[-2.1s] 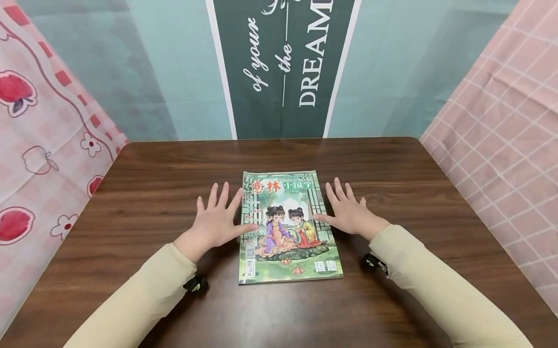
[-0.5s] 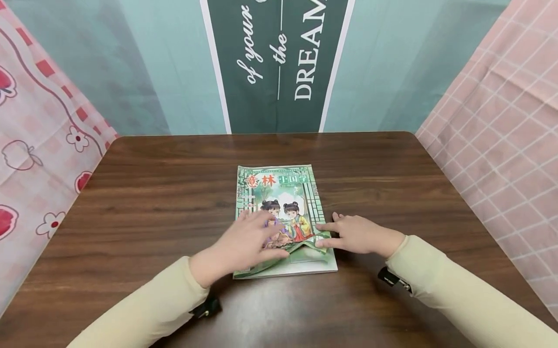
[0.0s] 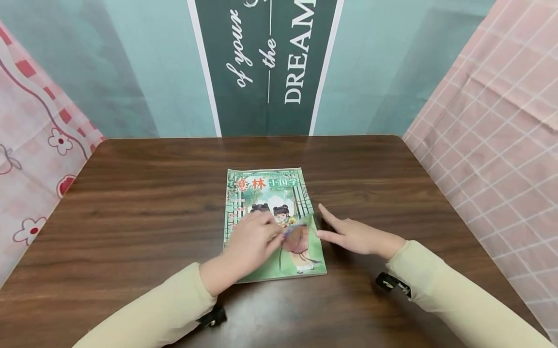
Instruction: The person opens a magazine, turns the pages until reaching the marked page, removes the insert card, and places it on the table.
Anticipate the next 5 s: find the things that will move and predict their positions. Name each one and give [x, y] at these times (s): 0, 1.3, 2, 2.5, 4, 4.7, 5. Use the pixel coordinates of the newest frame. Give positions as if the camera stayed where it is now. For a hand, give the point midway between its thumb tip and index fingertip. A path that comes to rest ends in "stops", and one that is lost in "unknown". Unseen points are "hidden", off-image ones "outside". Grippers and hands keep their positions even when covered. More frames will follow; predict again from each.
illustrated magazine with green cover: [270, 222] [234, 222] [236, 219] stops
left hand: [287, 237] [136, 243] [145, 260] [215, 231] [233, 210] [147, 250] [148, 266]
right hand: [322, 224] [318, 249] [321, 244] [322, 236] [323, 242] [322, 248] [321, 247]

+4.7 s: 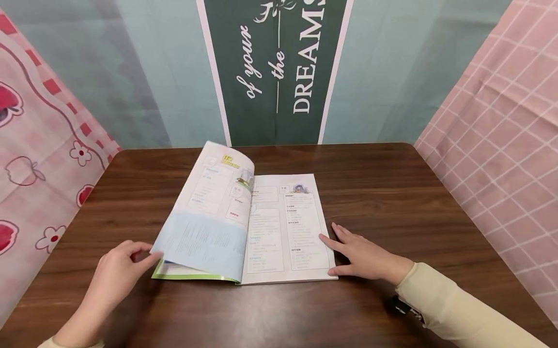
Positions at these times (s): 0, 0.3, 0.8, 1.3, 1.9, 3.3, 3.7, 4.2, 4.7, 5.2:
left hand: [160, 257] [161, 273] [167, 253] [287, 238] [324, 240] [157, 273] [165, 271] [185, 247] [275, 236] [338, 243]
right hand: [331, 257] [330, 257] [333, 245] [327, 246] [327, 241] [329, 259] [327, 255] [332, 243] stops

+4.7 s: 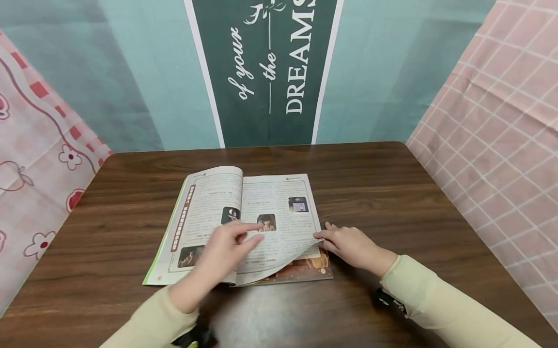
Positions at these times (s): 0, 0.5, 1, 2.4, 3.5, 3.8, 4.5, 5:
left hand: [268, 236] [331, 242] [289, 223] [147, 267] [223, 236] [281, 238] [319, 235] [257, 217]

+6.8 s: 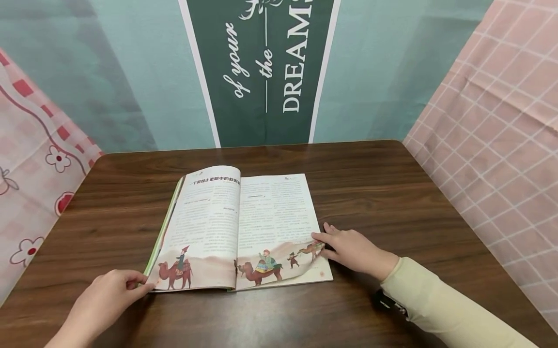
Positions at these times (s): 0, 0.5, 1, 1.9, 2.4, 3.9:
left hand: [155, 289] [168, 257] [270, 249] [307, 228] [262, 218] [138, 272]
right hand: [323, 247] [324, 244] [326, 244] [325, 232] [325, 244] [321, 257]

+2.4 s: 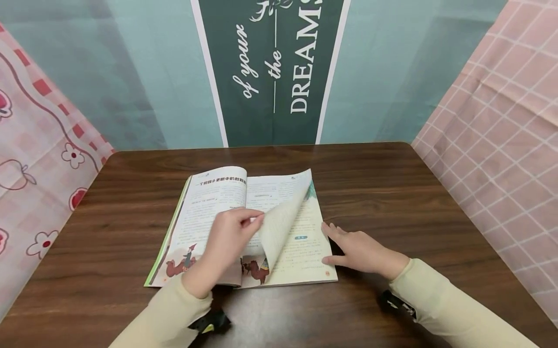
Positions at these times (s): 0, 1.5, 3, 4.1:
left hand: [269, 218] [148, 267] [277, 243] [305, 229]
right hand: [330, 245] [326, 258] [324, 245] [330, 232]

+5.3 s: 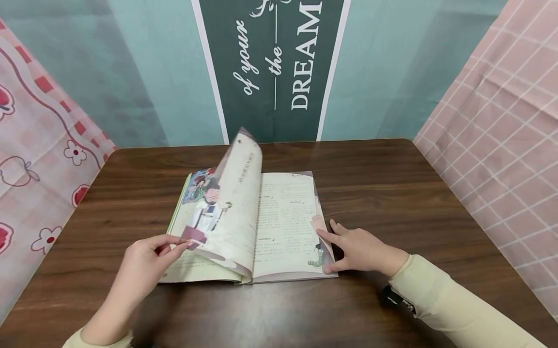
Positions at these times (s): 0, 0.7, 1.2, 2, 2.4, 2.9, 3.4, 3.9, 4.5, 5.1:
left hand: [189, 248] [162, 277] [162, 283] [196, 249] [284, 235] [326, 237] [321, 234] [283, 226] [229, 228] [181, 244]
right hand: [326, 253] [325, 252] [325, 248] [330, 239] [328, 238] [327, 238] [327, 236] [331, 230] [327, 247] [327, 251]

